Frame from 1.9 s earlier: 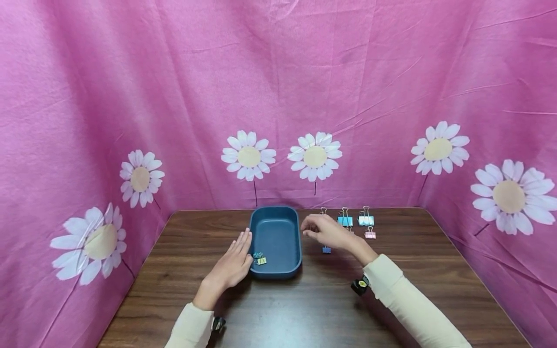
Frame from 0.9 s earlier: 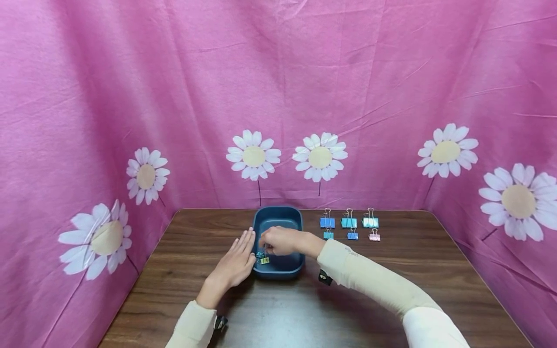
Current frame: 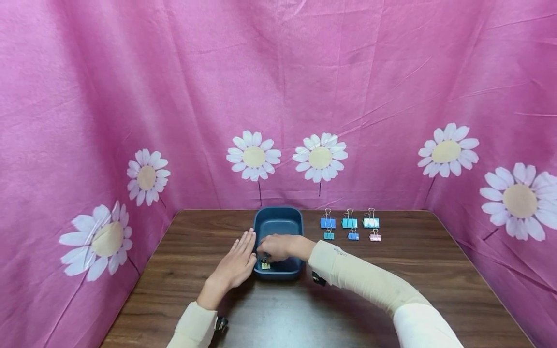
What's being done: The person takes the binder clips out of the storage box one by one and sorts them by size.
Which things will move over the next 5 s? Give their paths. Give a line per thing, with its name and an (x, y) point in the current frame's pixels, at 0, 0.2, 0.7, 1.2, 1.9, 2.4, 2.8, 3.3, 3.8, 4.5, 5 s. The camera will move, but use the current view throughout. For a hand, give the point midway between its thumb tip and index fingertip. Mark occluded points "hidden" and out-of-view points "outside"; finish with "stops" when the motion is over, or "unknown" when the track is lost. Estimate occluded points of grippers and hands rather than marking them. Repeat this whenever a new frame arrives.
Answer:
small teal binder clip: (264, 256) (265, 256) (269, 252) (273, 250) (283, 248) (293, 244) (302, 242) (318, 238) (332, 238) (346, 240) (353, 245)
right hand: (269, 264) (272, 262) (275, 253) (279, 249) (289, 247) (300, 243) (310, 240) (327, 238) (342, 239) (358, 242) (365, 246)

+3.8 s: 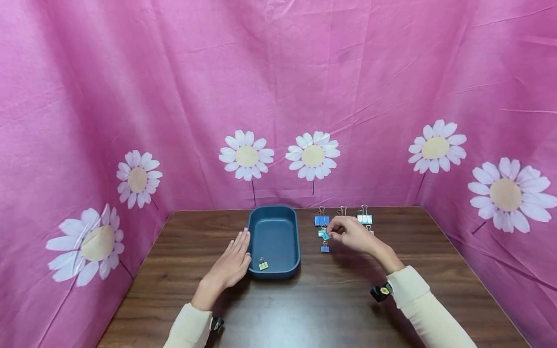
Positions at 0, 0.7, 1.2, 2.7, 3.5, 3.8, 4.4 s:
small teal binder clip: (326, 236) (340, 238) (346, 242) (351, 248) stops
right hand: (336, 237) (351, 239) (358, 243) (362, 249) (358, 236) (342, 231) (312, 233)

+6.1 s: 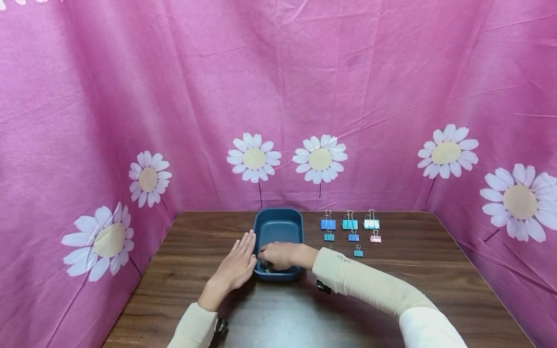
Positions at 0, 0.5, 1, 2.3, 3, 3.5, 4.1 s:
small yellow binder clip: (266, 268) (268, 268) (270, 265) (283, 252) (301, 243) (312, 238) (328, 238)
right hand: (272, 271) (272, 269) (275, 266) (287, 253) (307, 244) (320, 239) (339, 240)

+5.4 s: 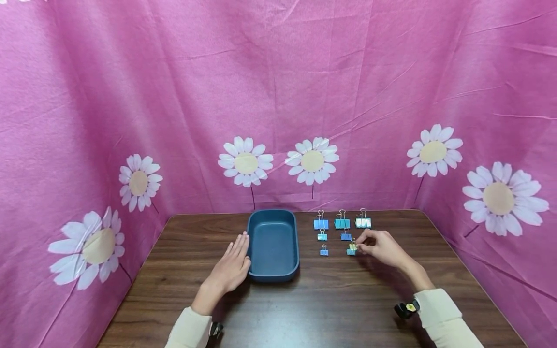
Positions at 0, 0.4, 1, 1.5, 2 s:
small yellow binder clip: (353, 246) (360, 248) (369, 250) stops
right hand: (365, 248) (373, 250) (380, 253) stops

